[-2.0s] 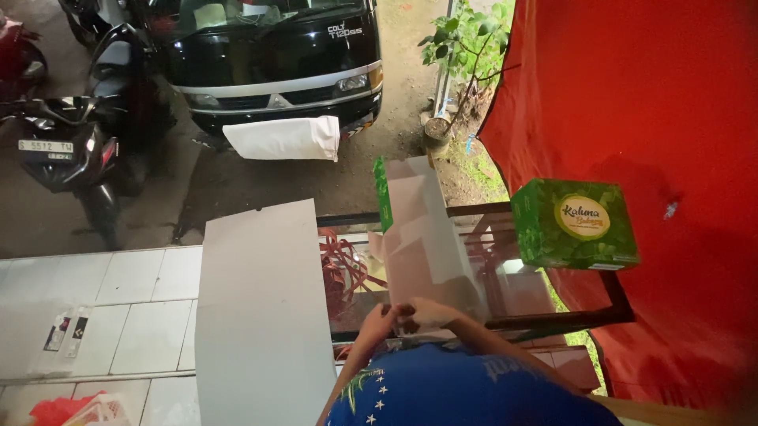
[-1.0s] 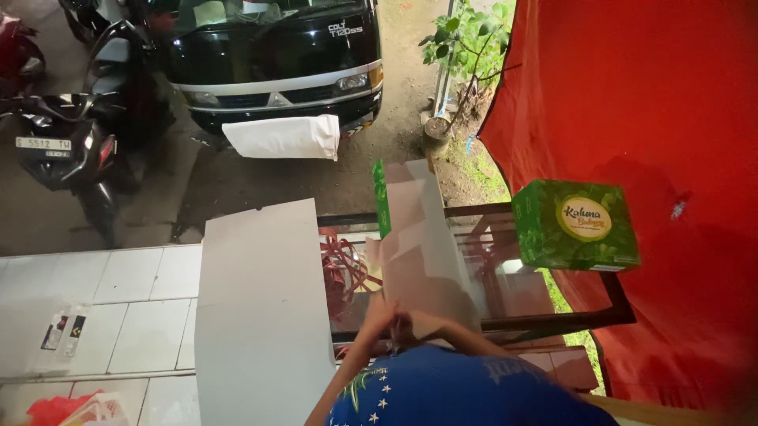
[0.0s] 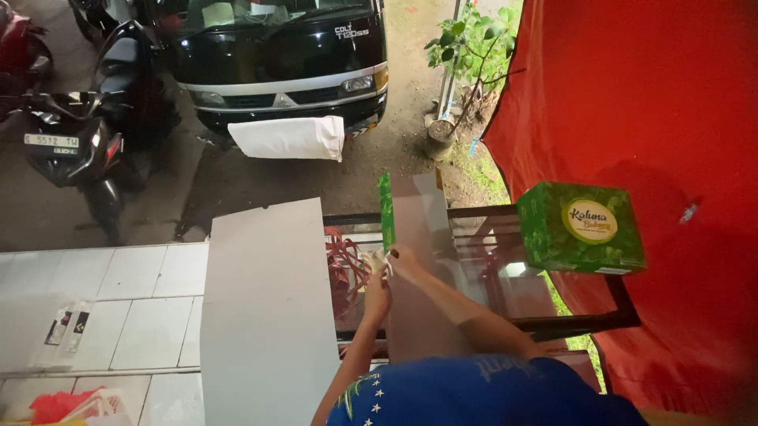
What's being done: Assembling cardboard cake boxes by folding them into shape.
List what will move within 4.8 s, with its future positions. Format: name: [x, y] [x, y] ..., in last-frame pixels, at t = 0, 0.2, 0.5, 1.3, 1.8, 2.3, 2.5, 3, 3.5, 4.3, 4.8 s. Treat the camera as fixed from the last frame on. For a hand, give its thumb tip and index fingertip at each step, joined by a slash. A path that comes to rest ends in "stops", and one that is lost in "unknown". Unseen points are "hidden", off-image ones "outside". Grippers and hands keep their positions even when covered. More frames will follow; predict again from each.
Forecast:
left hand: [383, 281]/[385, 264] [379, 281]/[375, 278] [377, 288]/[373, 291] [377, 288]/[382, 296] [378, 286]/[381, 288] [378, 287]/[382, 291] [382, 285]/[386, 291] [384, 287]/[385, 300] [385, 289]/[385, 299] [390, 289]/[387, 295] [393, 290]/[388, 287]
right hand: [384, 258]/[385, 252] [390, 264]/[389, 256] [388, 276]/[388, 269] [388, 290]/[383, 286] [383, 295]/[381, 281] [385, 297]/[384, 284] [386, 294]/[386, 280] [395, 291]/[389, 287] [393, 288]/[389, 288] [396, 284]/[392, 284] [391, 290]/[392, 283]

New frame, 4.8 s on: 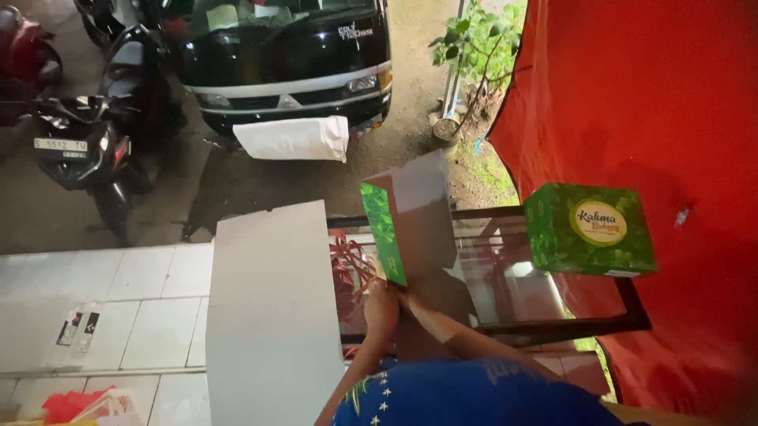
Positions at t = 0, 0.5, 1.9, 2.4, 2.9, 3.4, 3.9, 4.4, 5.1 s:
green and white folding cardboard cake box: [424, 269] [417, 272] [407, 264] [414, 261] [416, 256] [410, 259] [411, 249] [397, 252] [388, 262]
left hand: [390, 287]/[385, 285] [382, 294]/[379, 298] [376, 282]/[371, 290] [377, 281]/[373, 288] [379, 281]/[375, 288] [436, 270]/[429, 253] [455, 255]/[455, 228] [443, 246]/[433, 239] [424, 260]/[412, 252]
right hand: [390, 288]/[391, 281] [465, 280]/[472, 271] [463, 277]/[463, 270] [470, 277]/[465, 274] [475, 280]/[471, 271] [470, 288]/[463, 279] [465, 281]/[462, 272] [452, 282]/[446, 277] [447, 265]/[443, 266]

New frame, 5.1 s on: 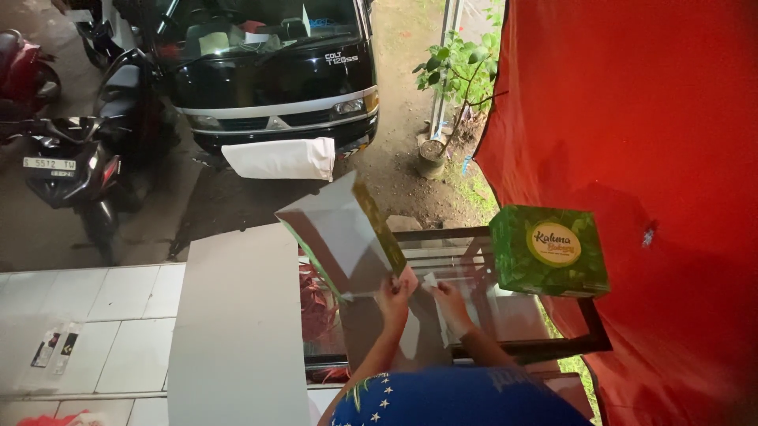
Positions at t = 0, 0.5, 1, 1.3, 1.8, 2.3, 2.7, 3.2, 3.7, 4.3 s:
green and white folding cardboard cake box: [368, 282] [372, 294] [369, 295] [373, 290] [379, 295] [373, 298] [373, 313] [376, 300] [383, 284] [388, 295]
left hand: [404, 281]/[392, 272] [414, 295]/[412, 287] [416, 299]/[414, 288] [420, 297]/[422, 290] [412, 298]/[412, 285] [413, 290]/[420, 299] [414, 301]/[414, 298] [411, 319]/[405, 313] [517, 404]/[534, 397] [496, 424]/[524, 417]
right hand: [428, 286]/[425, 286] [424, 288]/[417, 290] [423, 286]/[418, 291] [429, 290]/[422, 291] [429, 291]/[425, 294] [423, 296]/[419, 301] [421, 300]/[420, 294] [409, 305]/[425, 261] [419, 294]/[419, 259] [428, 303]/[425, 271]

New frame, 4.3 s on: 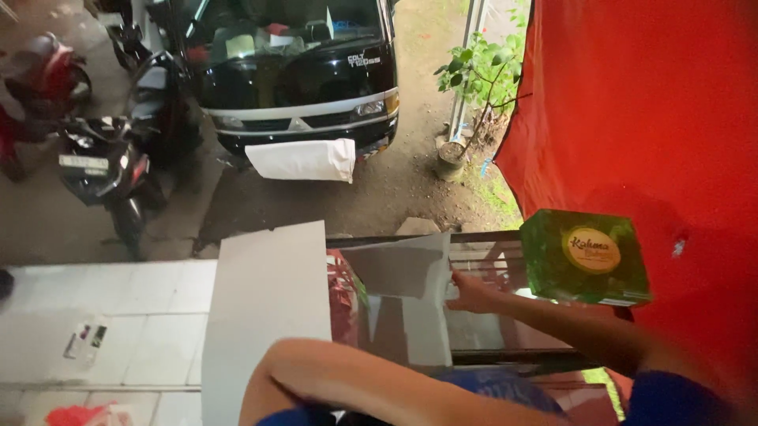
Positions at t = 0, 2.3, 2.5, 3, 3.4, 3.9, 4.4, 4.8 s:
green and white folding cardboard cake box: [403, 296] [387, 312] [384, 304] [385, 312] [379, 305] [378, 293] [383, 289] [382, 289]
left hand: outside outside/[396, 420] [429, 361]/[433, 340] [434, 284]/[431, 277] [402, 284]/[404, 277] [406, 287]/[401, 284] [416, 289]/[413, 286] [418, 287]/[416, 285]
right hand: [443, 305]/[441, 272] [429, 308]/[431, 272] [430, 303]/[426, 282] [436, 299]/[433, 277] [442, 279]/[444, 274] [422, 272]/[423, 265] [425, 279]/[429, 276] [431, 277]/[434, 272]

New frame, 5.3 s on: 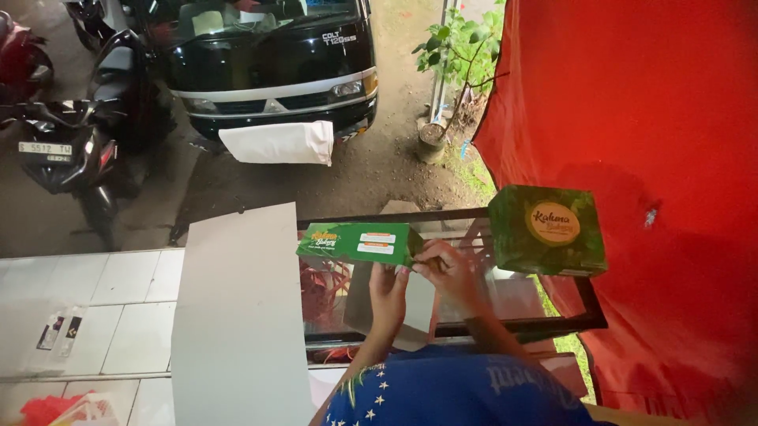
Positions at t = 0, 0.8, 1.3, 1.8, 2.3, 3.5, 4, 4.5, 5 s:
green and white folding cardboard cake box: [373, 275] [369, 285] [391, 278] [398, 277] [398, 277] [401, 274] [398, 271] [404, 278] [422, 280]
left hand: [406, 269]/[396, 247] [396, 275]/[397, 266] [356, 265]/[353, 261] [371, 267]/[329, 235] [363, 266]/[339, 237] [392, 284]/[367, 253] [367, 274]/[370, 254] [360, 265]/[362, 254] [379, 271]/[380, 267]
right hand: [416, 267]/[422, 261] [400, 294]/[414, 283] [441, 264]/[453, 258] [456, 262]/[468, 255] [456, 260]/[466, 252] [405, 265]/[404, 259] [412, 243]/[413, 238] [404, 264]/[407, 258] [393, 274]/[392, 264]

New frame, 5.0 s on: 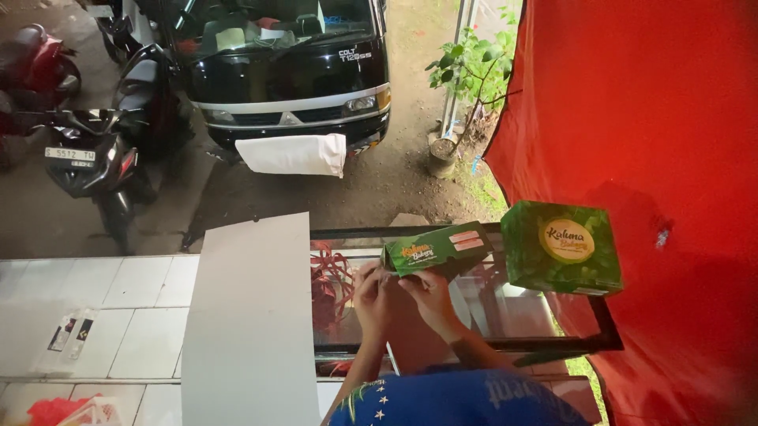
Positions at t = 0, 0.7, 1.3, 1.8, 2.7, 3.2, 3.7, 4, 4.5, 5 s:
green and white folding cardboard cake box: [430, 288] [436, 289] [436, 289] [435, 283] [427, 283] [411, 286] [399, 294] [402, 293] [403, 290] [409, 307]
left hand: [387, 277]/[388, 274] [390, 276]/[391, 273] [393, 278]/[390, 280] [399, 282]/[392, 268] [381, 300]/[368, 279] [371, 298]/[361, 279] [358, 298]/[356, 287] [360, 296]/[359, 288] [367, 292]/[358, 279] [354, 294]/[359, 282]
right hand: [401, 281]/[400, 271] [400, 280]/[401, 266] [403, 274]/[401, 265] [404, 270]/[404, 265] [389, 269]/[393, 257] [366, 304]/[370, 296] [466, 292]/[447, 299] [441, 293]/[447, 274] [434, 271]/[446, 283] [448, 290]/[459, 276]

